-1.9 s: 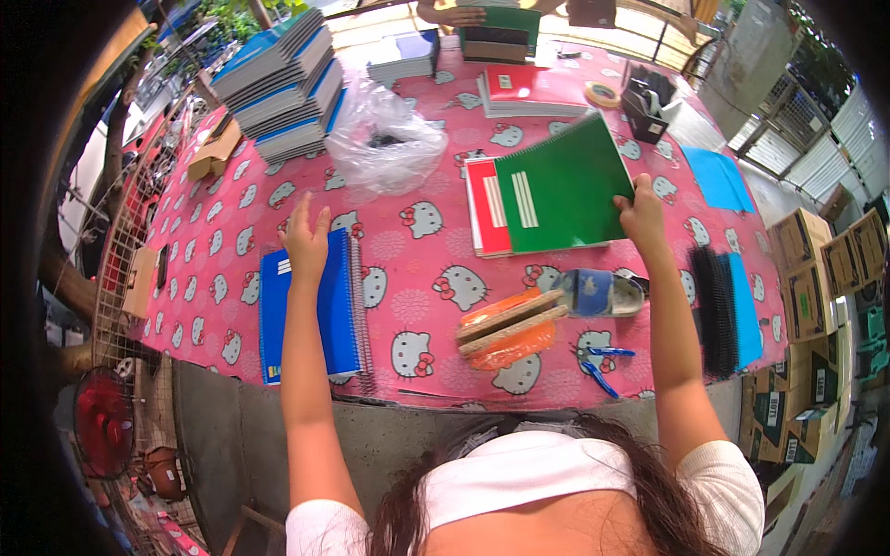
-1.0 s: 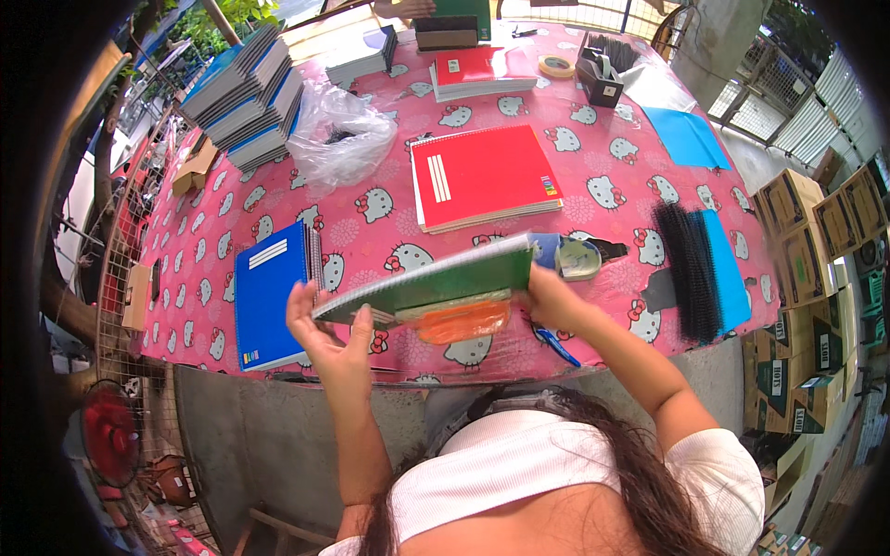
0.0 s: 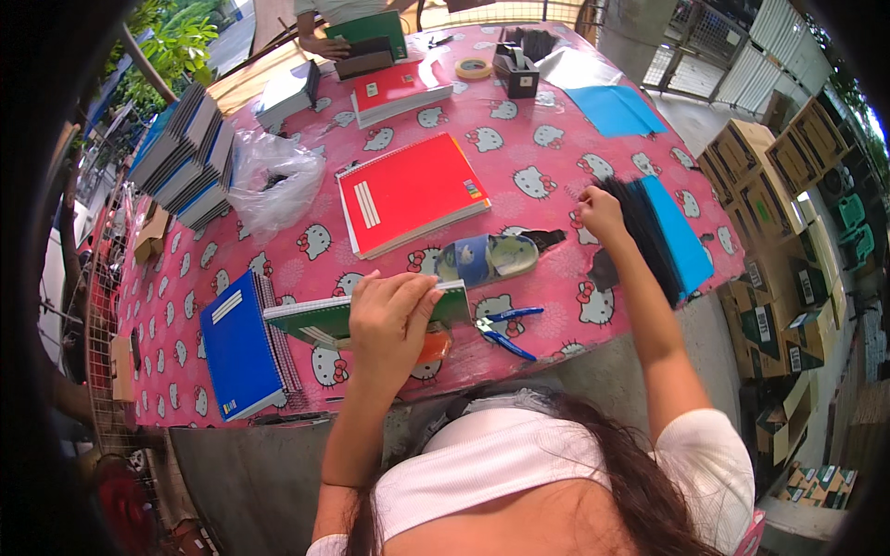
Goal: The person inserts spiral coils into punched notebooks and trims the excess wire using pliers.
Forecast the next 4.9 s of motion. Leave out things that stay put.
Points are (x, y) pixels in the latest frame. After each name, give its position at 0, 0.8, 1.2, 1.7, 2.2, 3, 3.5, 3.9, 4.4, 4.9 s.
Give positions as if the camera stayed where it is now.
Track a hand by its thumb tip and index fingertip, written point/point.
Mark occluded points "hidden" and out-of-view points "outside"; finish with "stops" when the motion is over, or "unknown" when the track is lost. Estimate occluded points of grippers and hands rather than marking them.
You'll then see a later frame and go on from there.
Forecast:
black spiral coil: hidden hidden hidden hidden hidden hidden hidden (618, 220) (507, 288) (499, 296)
left hand: (435, 294)/(428, 276) (442, 297)/(431, 287) (442, 297)/(432, 285) (442, 301)/(432, 291) (440, 296)/(429, 287) (445, 302)/(436, 291) (442, 301)/(433, 291) (441, 303)/(430, 292) (447, 306)/(436, 295) (446, 311)/(437, 297)
right hand: (585, 203)/(583, 199) (612, 209)/(630, 205) (590, 200)/(592, 192) (626, 214)/(644, 207) (641, 226)/(648, 225) (507, 309)/(498, 287) (582, 227)/(589, 219) (621, 201)/(630, 202) (513, 299)/(503, 277) (498, 306)/(489, 290)

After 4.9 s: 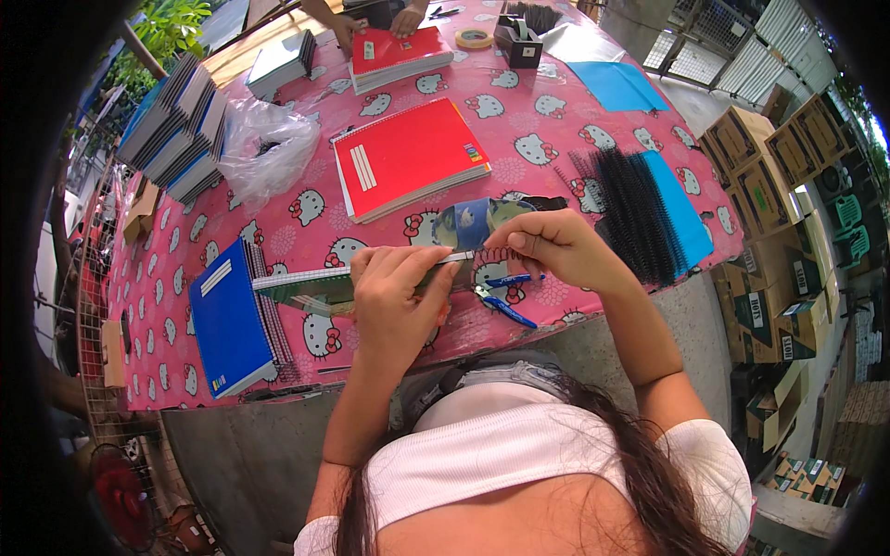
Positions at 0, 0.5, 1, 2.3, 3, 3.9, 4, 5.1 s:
green notebook: (359, 285) (363, 291) (360, 291) (389, 282) (385, 274) (410, 257) (406, 257) (445, 232)
blue patterned slide sandal: (484, 221) (484, 221) (475, 201) (425, 213) (347, 226) (427, 224) stops
blue-handled pliers: (501, 297) (501, 297) (501, 297) (501, 297) (501, 297) (501, 297) (501, 297) (434, 301)
black spiral coil: (508, 254) (501, 268) (510, 278) (465, 243) (418, 242) (413, 231) (410, 232) (436, 205)
left hand: (452, 268)/(442, 254) (437, 285)/(427, 269) (442, 286)/(420, 273) (369, 280)/(340, 265) (318, 287)/(284, 269) (285, 270)/(279, 257) (282, 270)/(277, 258) (372, 246)/(356, 240)
right hand: (506, 265)/(497, 248) (471, 275)/(473, 261) (509, 224)/(506, 205) (446, 227)/(427, 195) (379, 236)/(352, 213) (500, 245)/(500, 209) (504, 263)/(504, 226) (452, 293)/(438, 269)

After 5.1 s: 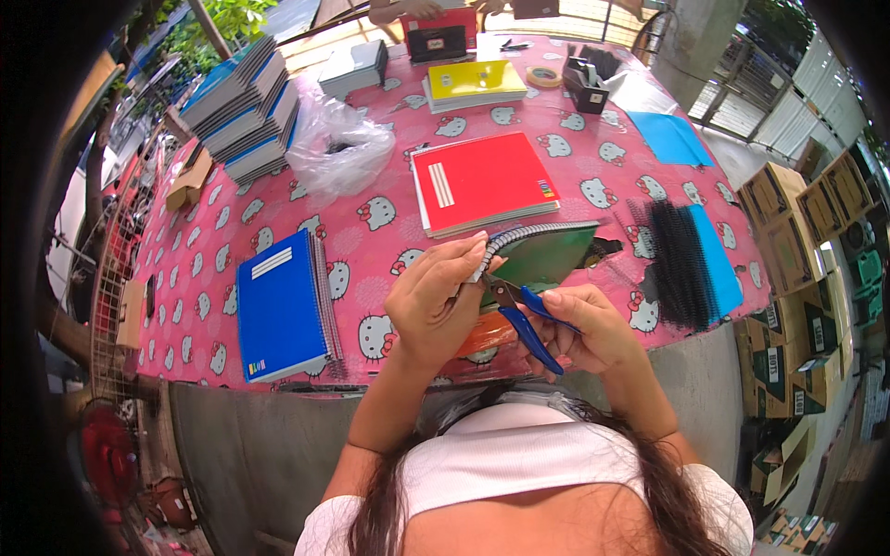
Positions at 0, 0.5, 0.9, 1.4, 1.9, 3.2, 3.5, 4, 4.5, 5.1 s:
green notebook: (535, 257) (248, 284) (278, 302) stops
red notebook: (484, 181) (484, 181) (484, 181) (484, 181) (484, 181) (485, 160) (497, 201) (448, 269) (475, 259) (453, 270)
blue-handled pliers: (526, 317) (589, 320) stops
black spiral coil: (521, 232) (283, 260) (320, 290) stops
black spiral coil: hidden hidden hidden hidden hidden hidden hidden hidden (631, 243) (587, 248)
orange and wood notebook stand: (487, 334) (487, 334) (487, 334) (487, 334) (473, 311) stops
left hand: (484, 258)/(475, 250) (217, 349)/(221, 358) (237, 363)/(228, 368) (241, 347)/(225, 353) (479, 312)/(481, 275) (421, 205)/(414, 203) (421, 202)/(403, 173) (379, 275)/(341, 241) (513, 278)/(489, 210) (532, 256)/(523, 245)
right hand: (546, 312)/(531, 289) (585, 291)/(588, 271) (543, 180)/(553, 188) (540, 178)/(551, 164) (443, 224)/(430, 220) (450, 208)/(431, 189) (561, 238)/(579, 182) (517, 307)/(520, 272) (634, 235)/(641, 231) (580, 252)/(578, 230)

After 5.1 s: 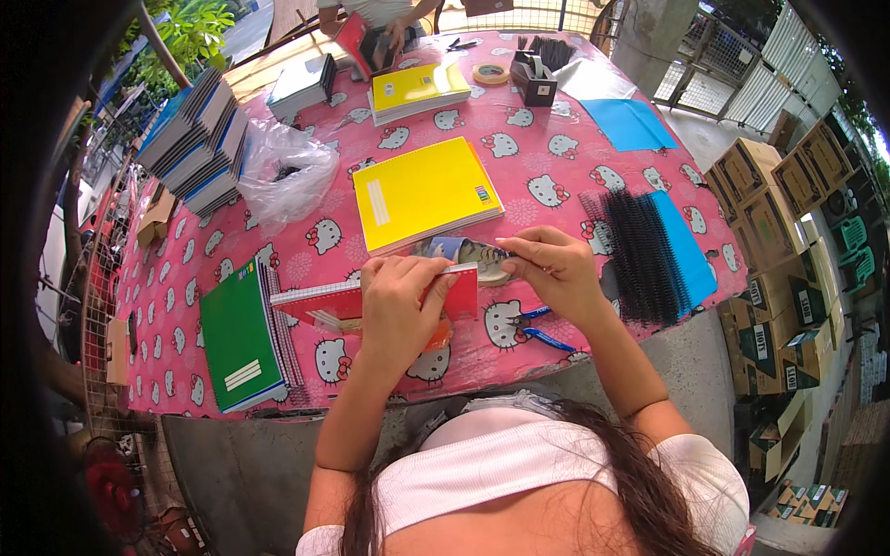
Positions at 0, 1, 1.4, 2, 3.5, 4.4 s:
blue patterned slide sandal: (466, 259) (466, 259) (466, 259) (515, 221) (365, 248) (440, 257)
black spiral coil: (515, 259) (502, 275) (497, 301) (499, 287) (429, 260) (406, 263)
left hand: (454, 275)/(443, 265) (446, 292)/(438, 273) (446, 314)/(439, 293) (445, 305)/(424, 294) (334, 302)/(305, 291) (298, 289)/(290, 278)
right hand: (508, 263)/(503, 241) (481, 288)/(480, 265) (476, 282)/(475, 266) (511, 256)/(493, 231) (396, 263)/(377, 240) (520, 322)/(527, 290)

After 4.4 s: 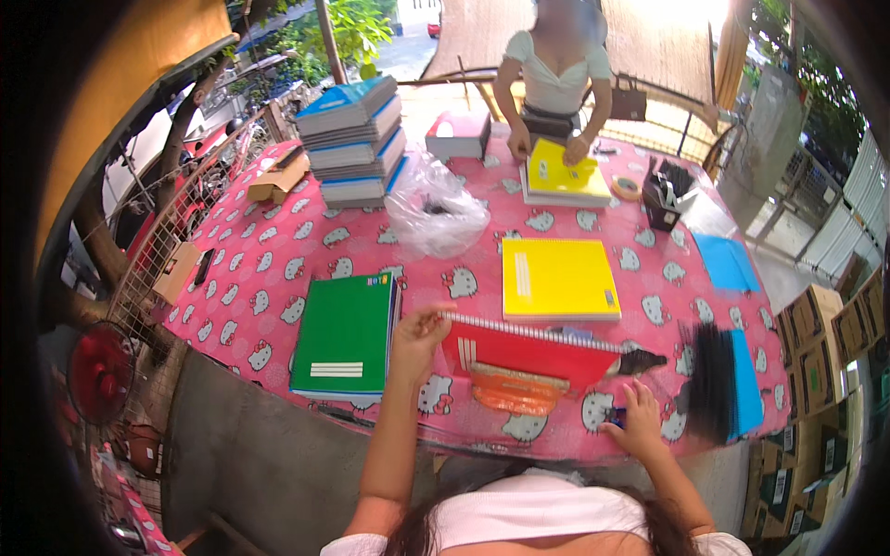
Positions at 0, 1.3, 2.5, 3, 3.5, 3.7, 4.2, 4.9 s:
red notebook: (528, 354) (589, 345) (352, 328) stops
yellow notebook: (559, 278) (559, 278) (559, 278) (516, 298) (519, 340) (498, 371) (489, 369) (485, 370)
blue-handled pliers: (617, 417) (587, 386) (630, 407) stops
black spiral coil: (535, 334) (590, 314) (411, 328) stops
black spiral coil: hidden hidden hidden hidden hidden hidden (677, 343) (629, 377)
left hand: (447, 319)/(443, 306) (515, 317)/(505, 313) (392, 297)/(368, 275) (509, 284)/(508, 275) (464, 351)/(446, 317) (469, 357)/(424, 326) (582, 382)/(589, 363) (587, 376)/(585, 366)
right hand: (604, 413)/(620, 387) (588, 395)/(582, 380) (513, 313)/(497, 308) (569, 349)/(569, 302) (578, 380)/(576, 370) (563, 398)/(568, 368) (678, 340)/(685, 340) (625, 382)/(622, 364)

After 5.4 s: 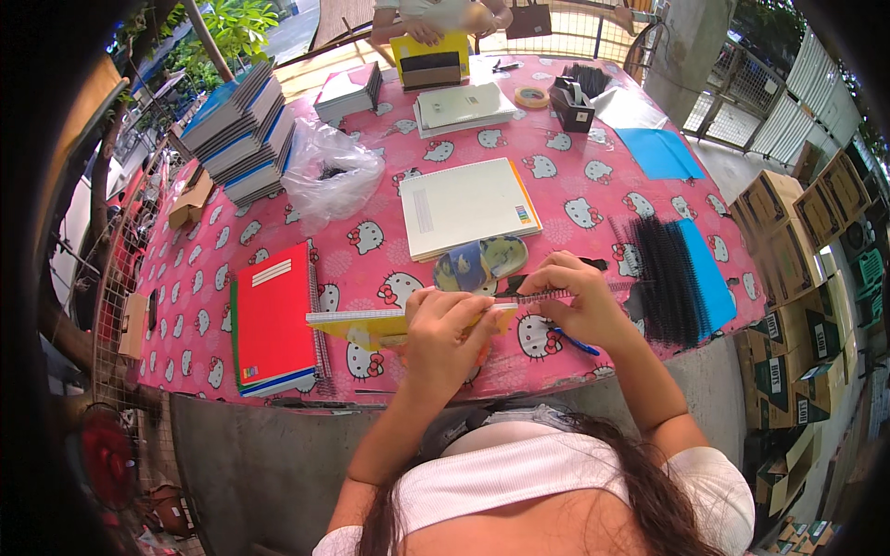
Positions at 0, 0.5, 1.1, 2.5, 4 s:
yellow notebook: (396, 324) (398, 325) (402, 323) (420, 326) (440, 291)
blue patterned slide sandal: (480, 263) (480, 263) (480, 263) (563, 247) (394, 228)
black spiral coil: (542, 296) (518, 301) (514, 297) (503, 308) (426, 277)
left hand: (495, 312)/(487, 300) (489, 310)/(481, 294) (491, 312)/(484, 299) (451, 323)/(430, 305) (349, 300)/(333, 280)
right hand: (537, 301)/(527, 283) (525, 308)/(517, 288) (514, 297)/(513, 282) (515, 288)/(509, 252) (398, 253)/(381, 238)

